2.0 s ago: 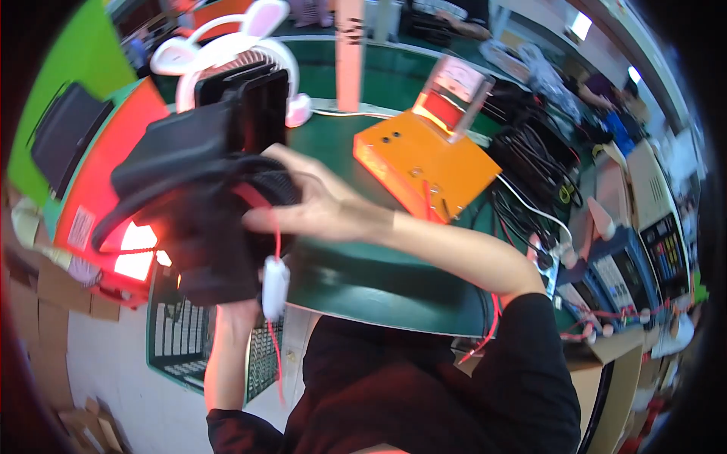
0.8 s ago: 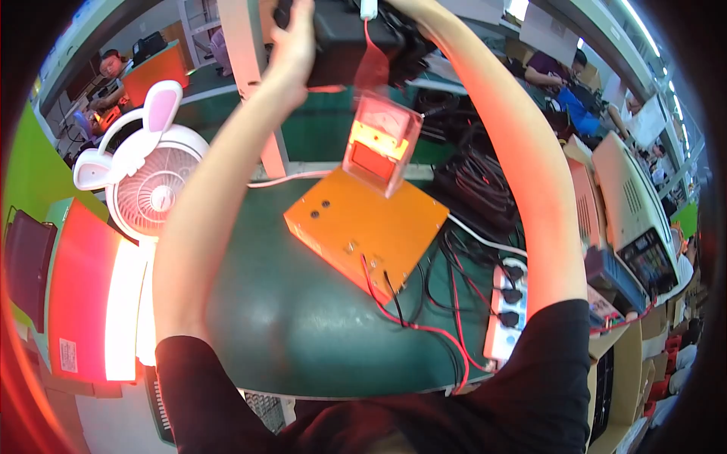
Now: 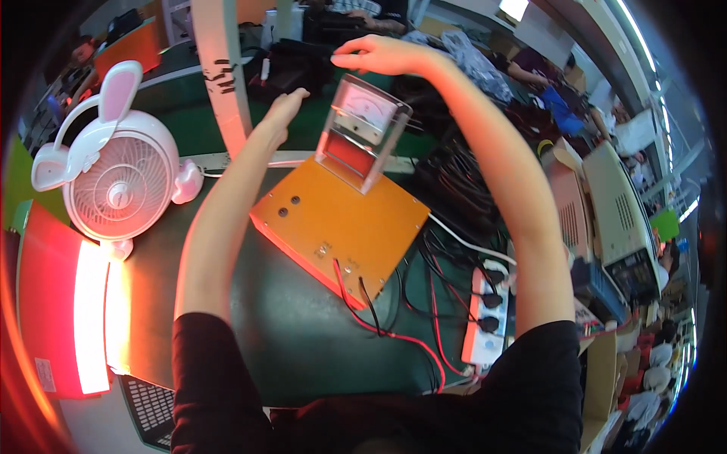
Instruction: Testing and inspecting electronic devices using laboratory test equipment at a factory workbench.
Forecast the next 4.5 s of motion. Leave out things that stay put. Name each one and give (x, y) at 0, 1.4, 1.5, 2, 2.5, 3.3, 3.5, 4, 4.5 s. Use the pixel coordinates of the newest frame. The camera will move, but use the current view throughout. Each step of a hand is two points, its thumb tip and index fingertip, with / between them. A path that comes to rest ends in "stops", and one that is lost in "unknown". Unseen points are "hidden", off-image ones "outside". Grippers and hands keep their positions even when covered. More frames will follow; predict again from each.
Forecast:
black solar-panel device with coiled cable: hidden (234, 311) (196, 334) (190, 327) (199, 358) stops
red test lead: (423, 345) (423, 345) (423, 345) (423, 345) (423, 345) (402, 354) (395, 362) (388, 368) (392, 364)
left hand: (307, 90)/(288, 96) (125, 352)/(145, 324) (120, 363)/(136, 345) (132, 323)/(133, 314) (291, 400)/(260, 378) (328, 427)/(334, 423) (318, 430)/(320, 422) (293, 427)/(299, 419) (299, 428)/(306, 421)
right hand: (334, 67)/(341, 57) (292, 160)/(273, 152) (201, 153)/(204, 152) (167, 311)/(133, 258) (427, 414)/(406, 404) (365, 422)/(334, 423) (352, 418)/(314, 420) (329, 431)/(319, 425) (329, 430)/(326, 425)

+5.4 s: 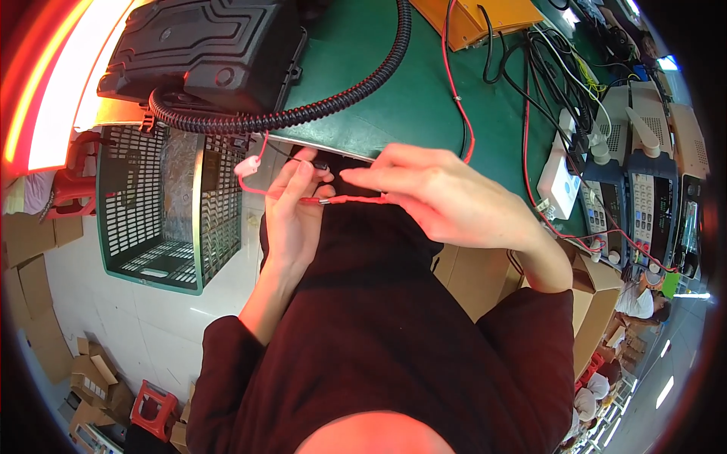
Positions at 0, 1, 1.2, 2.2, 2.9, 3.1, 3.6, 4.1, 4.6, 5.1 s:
black solar-panel device with coiled cable: (204, 50) (204, 50) (204, 50) (204, 50) (228, 51) (234, 45) (355, 69) (365, 68) (322, 59) (336, 57)
red test lead: (471, 136) (461, 138) (463, 140) (508, 169) stops
thin black test lead: (463, 136) (443, 127) (444, 130) (475, 193) stops
thin red power lead with black plug: hidden hidden hidden (471, 214) (479, 234) (479, 228) (445, 200) (450, 204) (375, 190) (375, 190)
left hand: (296, 164)/(310, 148) (290, 166)/(307, 157) (291, 169)/(308, 156) (271, 197)/(283, 171) (151, 84)/outside (147, 91)/outside (280, 98)/outside (317, 110)/outside (293, 57)/outside (346, 57)/(398, 16)
right hand: (400, 200)/(343, 181) (344, 165)/(325, 135) (342, 166)/(324, 132) (426, 257)/(431, 246) (342, 236)/(331, 223) (336, 258)/(309, 239) (306, 174)/(286, 165) (326, 155)/(316, 142) (420, 187)/(426, 177) outside

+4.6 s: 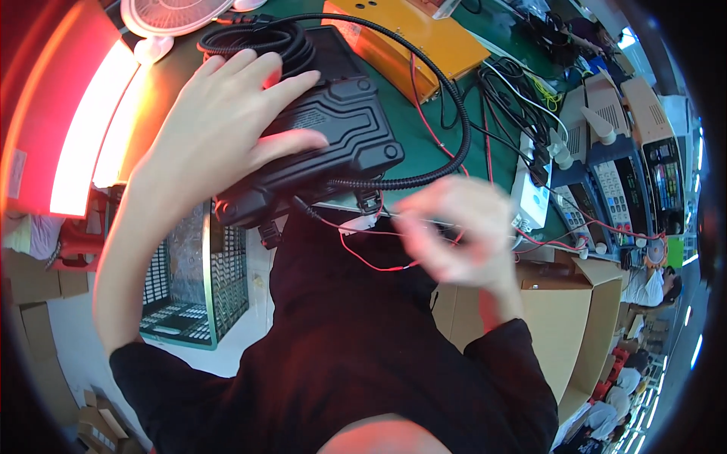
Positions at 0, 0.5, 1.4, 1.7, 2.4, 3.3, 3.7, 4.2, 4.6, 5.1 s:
black solar-panel device with coiled cable: (318, 131) (326, 129) (323, 135) (325, 132) (316, 128) (308, 113) (306, 114) (306, 113) (306, 113) (292, 126)
thin red power lead with black plug: (358, 230) (358, 230) (434, 237) (425, 232) (435, 248) stops
left hand: (298, 132)/(308, 72) (337, 129)/(372, 91) (326, 128)/(364, 83) (345, 124)/(376, 82) (358, 131)/(372, 90) (290, 204)/(330, 90) (291, 202)/(332, 91) (299, 200)/(342, 89) (293, 200)/(342, 90) (192, 142)/(164, 96)
right hand: (402, 222)/(406, 214) (420, 37)/(438, 30) (294, 236)/(289, 206) (294, 259)/(316, 248) (313, 86)/(296, 51) outside outside outside outside (389, 35)/(395, 34)

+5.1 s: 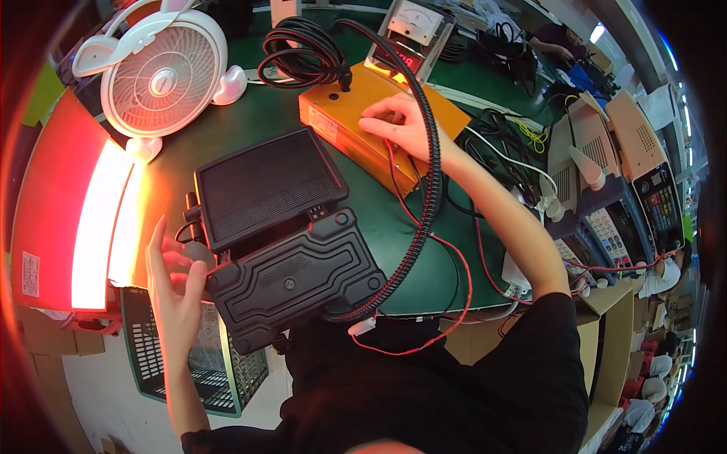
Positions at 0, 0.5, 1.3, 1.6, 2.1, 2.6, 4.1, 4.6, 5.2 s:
black solar-panel device with coiled cable: (284, 238) (282, 239) (163, 253) (130, 255) (113, 216) (112, 199) (168, 271) stops
thin black test lead: (452, 297) (452, 297) (452, 297) (452, 297) (452, 297) (452, 297) (349, 267) (293, 259) (288, 269)
left hand: (197, 264)/(161, 218) (225, 284)/(220, 247) (106, 314)/(122, 281) (88, 296)/(96, 273) (75, 247)/(81, 239) (91, 232)/(73, 220) (270, 221)/(267, 213) (266, 262)/(275, 254) (263, 265)/(269, 257)
right hand: (362, 125)/(368, 119) (372, 115)/(381, 119) (298, 87)/(312, 65) (273, 196)/(270, 153) (387, 173)/(389, 133) (374, 172)/(382, 126) (290, 227)/(299, 217) (299, 264)/(291, 254) (292, 272)/(289, 263)

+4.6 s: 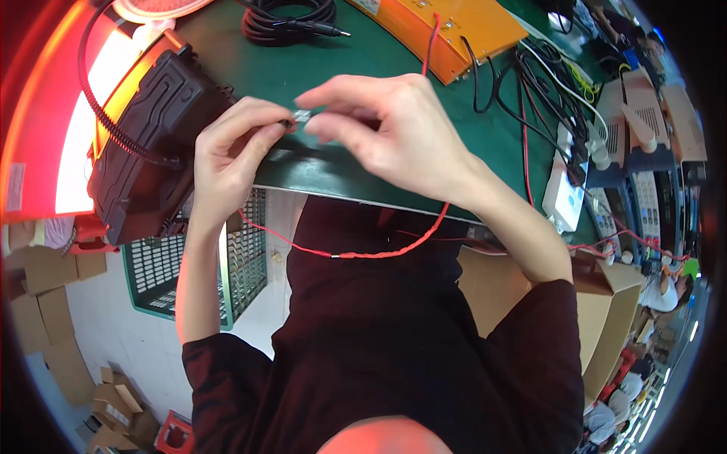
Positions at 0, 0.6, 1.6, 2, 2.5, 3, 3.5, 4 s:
black solar-panel device with coiled cable: (153, 142) (153, 142) (153, 142) (147, 139) (113, 138) (110, 132) (106, 143) (77, 162)
red test lead: (435, 225) (435, 225) (435, 225) (435, 225) (435, 225) (435, 225) (450, 177) (426, 149)
thin black test lead: (312, 118) (309, 125) (297, 135) (423, 133) (344, 89) (307, 103) (447, 181) (415, 191)
left hand: (277, 129)/(290, 120) (272, 132)/(281, 123) (96, 221)/(78, 228) (79, 168)/(91, 150) (62, 175)/(71, 162) (68, 170)/(65, 161) (58, 183)/(69, 169) (90, 210)/(104, 180)
right hand: (320, 124)/(311, 113) (309, 132)/(308, 120) (281, 141)/(295, 139) (250, 140)/(258, 133) (185, 108)/(194, 102) (188, 125)/(189, 115) (372, 296)/(349, 259) (206, 26)/(211, 42)

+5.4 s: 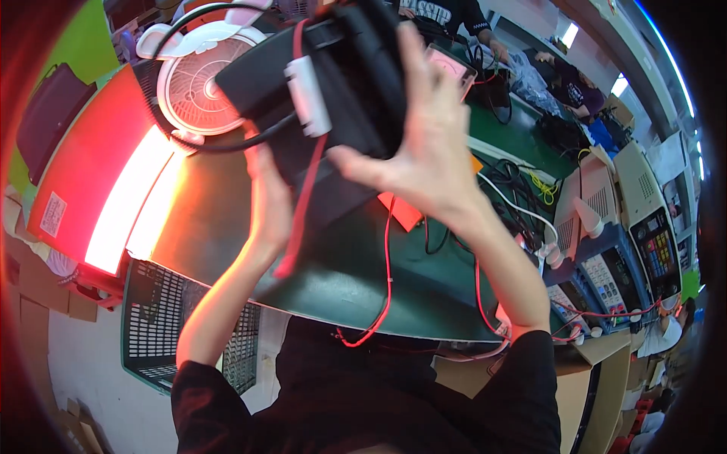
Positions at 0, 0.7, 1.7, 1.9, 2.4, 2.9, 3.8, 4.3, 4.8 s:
black solar-panel device with coiled cable: (324, 113) hidden (297, 47) (297, 47) (297, 47) (297, 47) (297, 47) (297, 47) hidden
black solar-panel device with coiled cable: hidden (385, 56) (395, 39) (399, 39) (398, 37) (392, 14) (614, 79) hidden (398, 93)
left hand: (241, 146)/(236, 129) (327, 171)/(331, 165) (325, 179)/(328, 172) (324, 179)/(328, 172) (326, 180)/(329, 173) (321, 177)/(326, 169) (466, 164)/(469, 129) (538, 199)/(522, 99) (258, 331)/(240, 316)
right hand: (347, 153)/(416, 29) (408, 20)/outside (382, 85)/(376, 60) (382, 84)/(385, 62) (382, 89)/(360, 53) (406, 17)/outside (633, 114)/(664, 100) unknown

